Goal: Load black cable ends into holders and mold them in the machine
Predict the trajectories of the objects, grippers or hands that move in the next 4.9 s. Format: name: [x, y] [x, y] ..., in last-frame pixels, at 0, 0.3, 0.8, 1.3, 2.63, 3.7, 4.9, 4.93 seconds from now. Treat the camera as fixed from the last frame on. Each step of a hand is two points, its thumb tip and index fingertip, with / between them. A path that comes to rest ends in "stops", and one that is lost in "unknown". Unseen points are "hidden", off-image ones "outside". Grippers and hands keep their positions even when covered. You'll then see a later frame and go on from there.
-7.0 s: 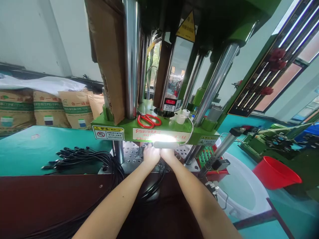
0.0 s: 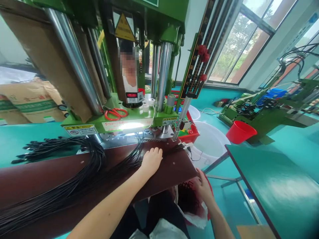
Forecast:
small bunch of black cables: [167, 151] [169, 152] [159, 177] [159, 195] [146, 178] hidden [150, 181] [150, 182]
metal cable holder bar: hidden hidden hidden hidden [161, 137] [162, 155] [156, 156] [156, 156]
left hand: [160, 157]/[160, 152] [161, 154]/[161, 154] [155, 192]/[150, 202] [162, 188]/[164, 193] [152, 162]/[151, 166] unknown

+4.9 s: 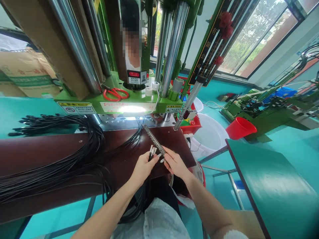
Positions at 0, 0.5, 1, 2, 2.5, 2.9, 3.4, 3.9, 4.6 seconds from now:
small bunch of black cables: [149, 167] [149, 167] [149, 168] [148, 172] [149, 172] [149, 173] [146, 177] stops
metal cable holder bar: [156, 143] [159, 146] [158, 146] [152, 149] [153, 150] [151, 152] [152, 151] [152, 153] [153, 154]
left hand: [159, 155]/[156, 159] [157, 154]/[154, 158] [157, 156]/[153, 159] [148, 152]/[147, 159] [148, 153]/[148, 159] [148, 154]/[148, 159] [134, 155]/[135, 157] [143, 153]/[138, 159] [140, 152]/[137, 165]
right hand: [165, 154]/[161, 146] [168, 152]/[162, 147] [167, 154]/[161, 148] [165, 158]/[158, 152] [164, 158]/[158, 152] [164, 162]/[158, 154] [164, 160]/[158, 153] [163, 160]/[158, 154] [166, 159]/[159, 154]

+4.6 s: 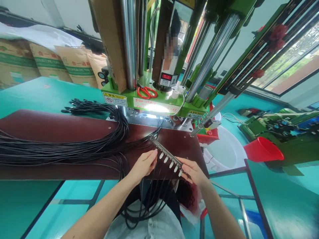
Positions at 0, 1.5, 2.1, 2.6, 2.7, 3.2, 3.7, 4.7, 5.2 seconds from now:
small bunch of black cables: [160, 176] [174, 158] [171, 151] stops
metal cable holder bar: [169, 155] [179, 140] [172, 136] stops
left hand: [159, 150]/[154, 162] [142, 142]/[142, 141] [153, 134]/[151, 135] stops
right hand: [182, 164]/[174, 157] [190, 148]/[187, 145] [180, 133]/[176, 132] stops

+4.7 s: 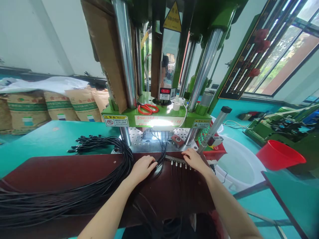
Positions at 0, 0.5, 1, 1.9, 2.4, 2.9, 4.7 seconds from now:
small bunch of black cables: [161, 159] [161, 159] [161, 159] [164, 155] [162, 151] [168, 150] hidden
metal cable holder bar: hidden hidden hidden [159, 129] [161, 131] [163, 132] [178, 151]
left hand: [157, 163]/[155, 164] [156, 163]/[155, 164] [156, 162]/[155, 164] [166, 142]/[167, 143] [166, 139]/[166, 137] [166, 137]/[171, 138] [131, 178]/[132, 171]

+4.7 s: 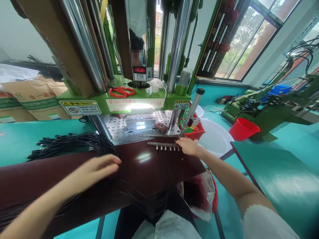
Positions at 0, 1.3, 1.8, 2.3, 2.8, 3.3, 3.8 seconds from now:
small bunch of black cables: [167, 162] [153, 142] [149, 144] [151, 146] stops
metal cable holder bar: [165, 144] hidden hidden [145, 121] hidden hidden hidden
left hand: [114, 167]/[115, 160] [155, 133]/[157, 132] [147, 129]/[150, 129] [137, 123]/[135, 124] [132, 124]/[134, 124] [138, 123]/[139, 124] [137, 120]/[137, 122]

